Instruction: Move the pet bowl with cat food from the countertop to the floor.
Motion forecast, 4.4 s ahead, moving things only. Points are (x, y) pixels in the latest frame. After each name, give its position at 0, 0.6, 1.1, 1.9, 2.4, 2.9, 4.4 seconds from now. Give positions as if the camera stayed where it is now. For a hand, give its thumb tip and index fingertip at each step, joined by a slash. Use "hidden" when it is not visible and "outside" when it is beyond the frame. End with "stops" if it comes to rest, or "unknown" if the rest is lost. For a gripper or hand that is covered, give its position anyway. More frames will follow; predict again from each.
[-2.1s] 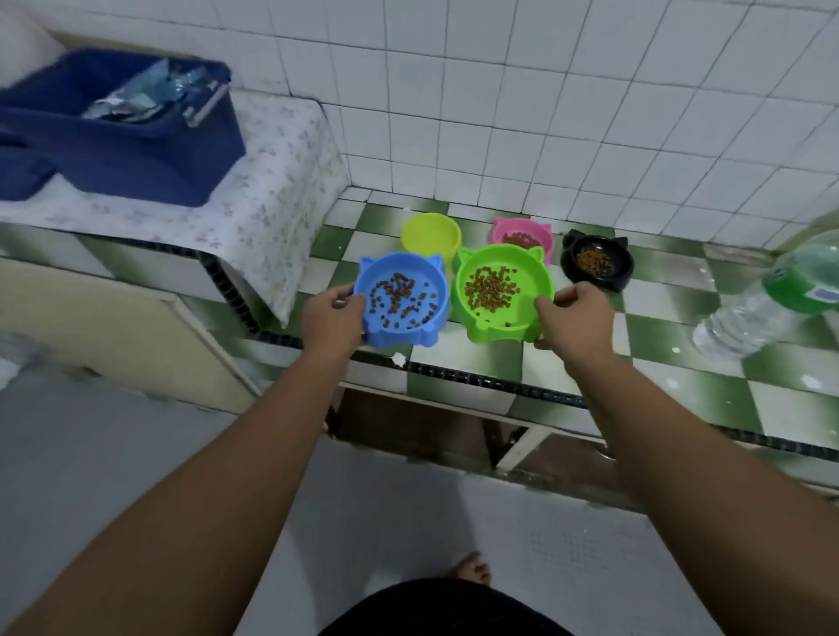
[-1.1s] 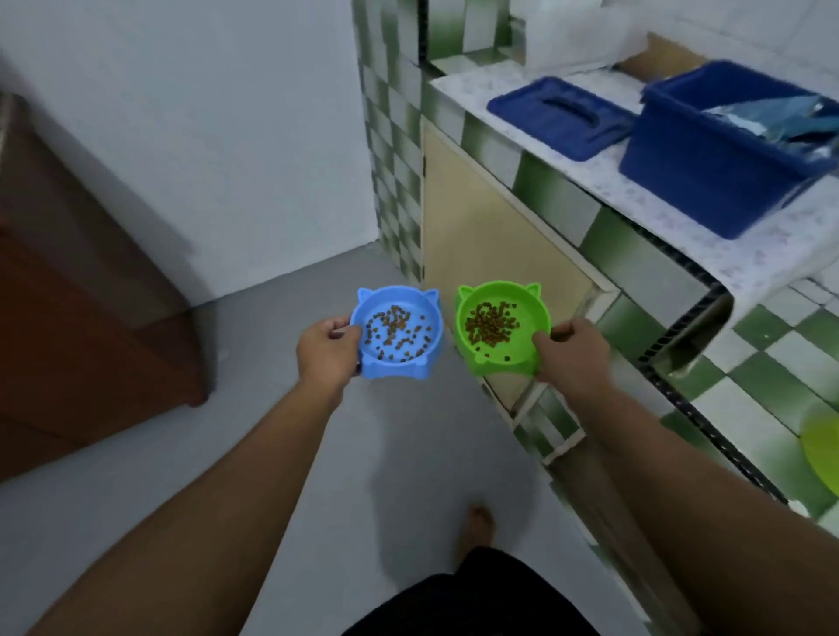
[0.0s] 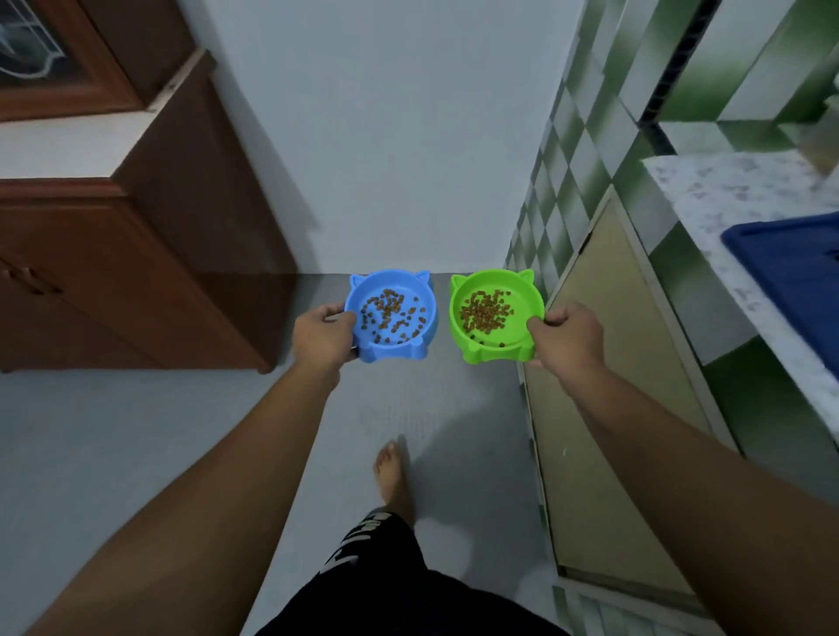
blue cat-shaped pet bowl: (392, 313) (379, 226) (389, 229) (405, 290) stops
green cat-shaped pet bowl: (497, 313) (452, 216) (447, 227) (444, 291) stops
left hand: (352, 316)/(352, 311) (351, 230)/(353, 227) (367, 232)/(368, 229) (390, 290)/(389, 290) (393, 295)/(394, 294) (394, 281)/(388, 283) (405, 158)/(402, 157)
right hand: (527, 323)/(539, 322) (474, 221)/(481, 221) (466, 227)/(470, 227) (454, 293)/(457, 294) (452, 297)/(455, 299) (451, 282)/(456, 289) (459, 154)/(471, 156)

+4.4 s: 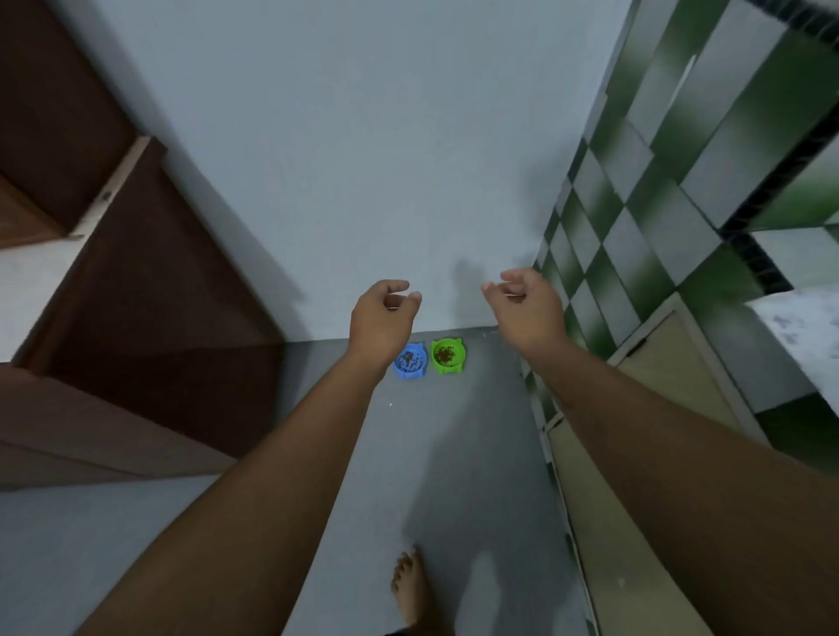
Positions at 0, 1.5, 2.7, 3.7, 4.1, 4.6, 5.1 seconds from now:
left hand: (415, 291)/(410, 286) outside unknown

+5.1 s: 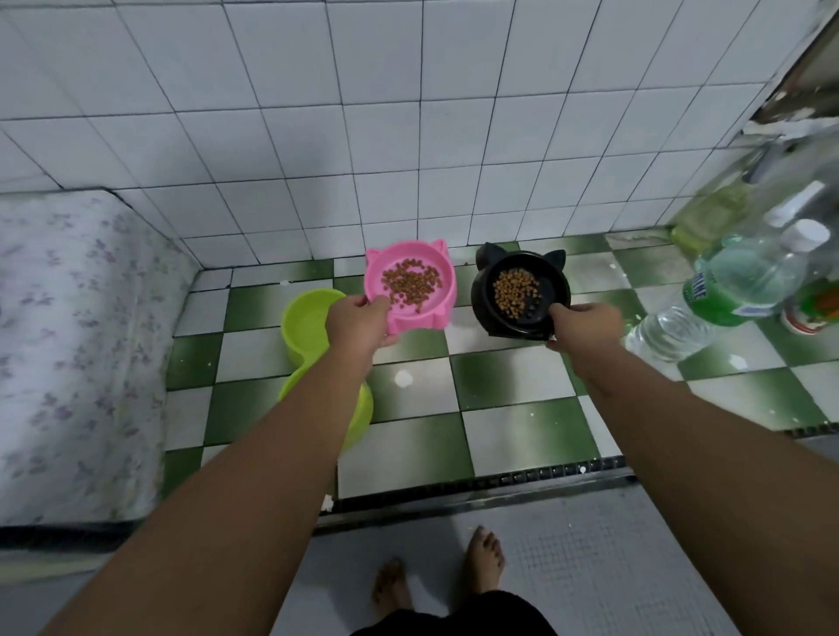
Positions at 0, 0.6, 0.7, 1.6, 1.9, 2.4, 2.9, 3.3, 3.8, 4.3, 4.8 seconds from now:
pink cat-shaped pet bowl: (410, 283) (283, 367) (249, 406) outside outside outside outside outside outside outside outside
black cat-shaped pet bowl: (519, 291) (419, 334) (389, 363) outside outside outside outside outside outside outside outside
left hand: (383, 304)/(381, 306) (251, 399)/(257, 403) (213, 443)/(218, 445) outside outside outside outside outside outside outside outside
right hand: (550, 314)/(551, 328) (459, 339)/(469, 352) (431, 360)/(444, 371) outside outside outside outside outside outside outside outside

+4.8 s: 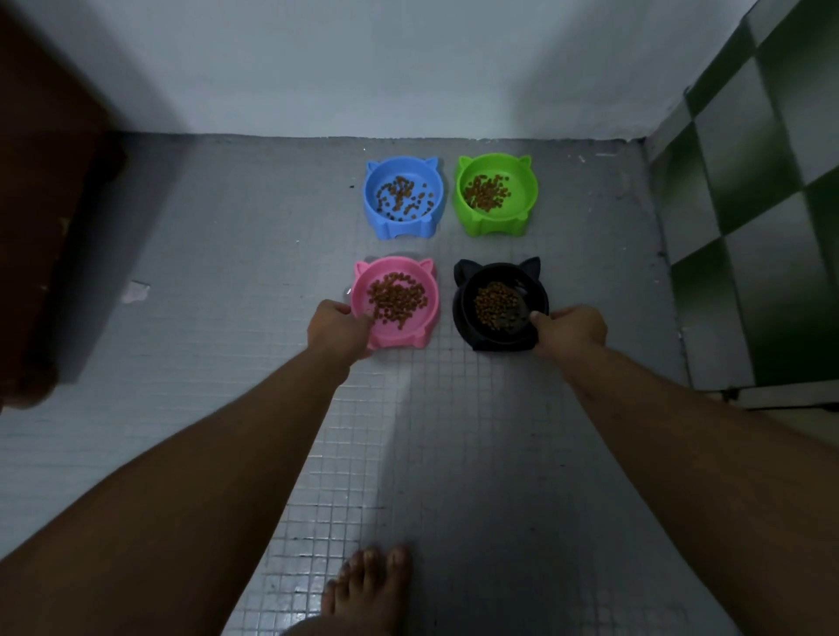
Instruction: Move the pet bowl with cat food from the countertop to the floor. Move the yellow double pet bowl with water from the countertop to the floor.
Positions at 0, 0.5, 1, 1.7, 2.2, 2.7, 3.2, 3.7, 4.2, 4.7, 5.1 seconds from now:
left hand: (370, 315)/(354, 315) (378, 287)/(367, 287) outside unknown
right hand: (531, 313)/(545, 328) (559, 280)/(574, 293) outside unknown

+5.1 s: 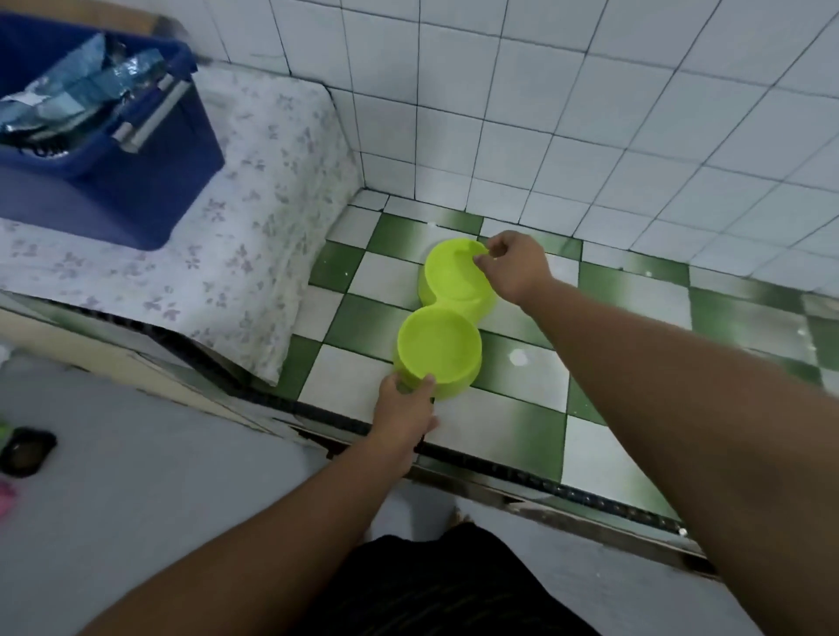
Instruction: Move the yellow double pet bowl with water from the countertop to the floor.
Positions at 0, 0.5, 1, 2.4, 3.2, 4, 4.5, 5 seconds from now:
yellow double pet bowl: (448, 315) (449, 314) (439, 313) (205, 472) outside outside outside outside
left hand: (429, 372)/(414, 372) (419, 356)/(398, 362) (382, 342)/(380, 347) (24, 585)/(51, 546) outside outside outside outside
right hand: (477, 256)/(487, 249) (469, 247)/(483, 238) (490, 234)/(487, 260) (268, 389)/(261, 370) outside outside outside outside

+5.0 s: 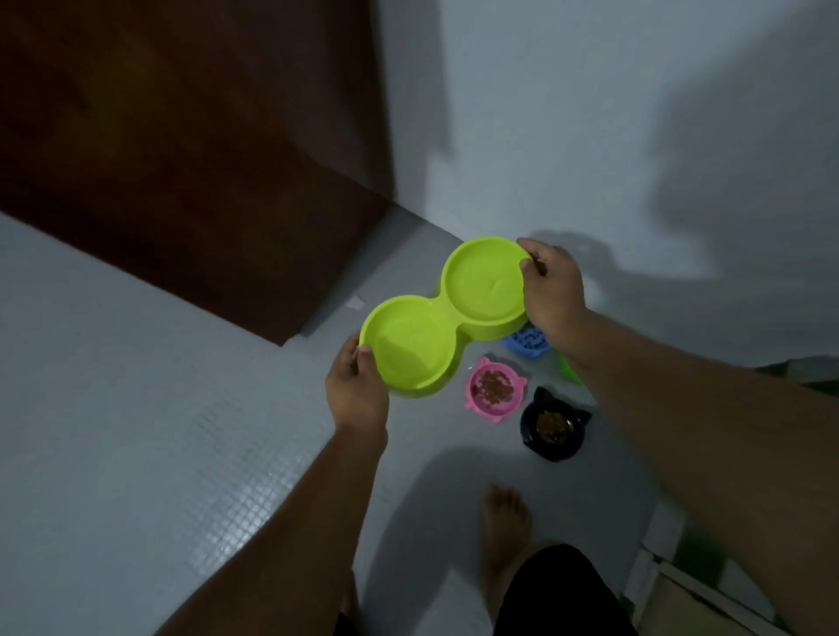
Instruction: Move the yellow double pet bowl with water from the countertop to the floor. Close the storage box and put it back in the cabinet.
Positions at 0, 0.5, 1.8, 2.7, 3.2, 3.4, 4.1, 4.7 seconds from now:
yellow double pet bowl: (450, 315) (442, 333) (433, 353) stops
left hand: (365, 343)/(374, 327) (395, 365)/(392, 354) (400, 347)/(382, 344) (360, 227)/(370, 226) (138, 138)/(111, 142) unknown
right hand: (521, 261)/(515, 248) (482, 292)/(476, 282) (466, 299)/(473, 276) (497, 214)/(500, 199) (628, 173)/(650, 112) unknown

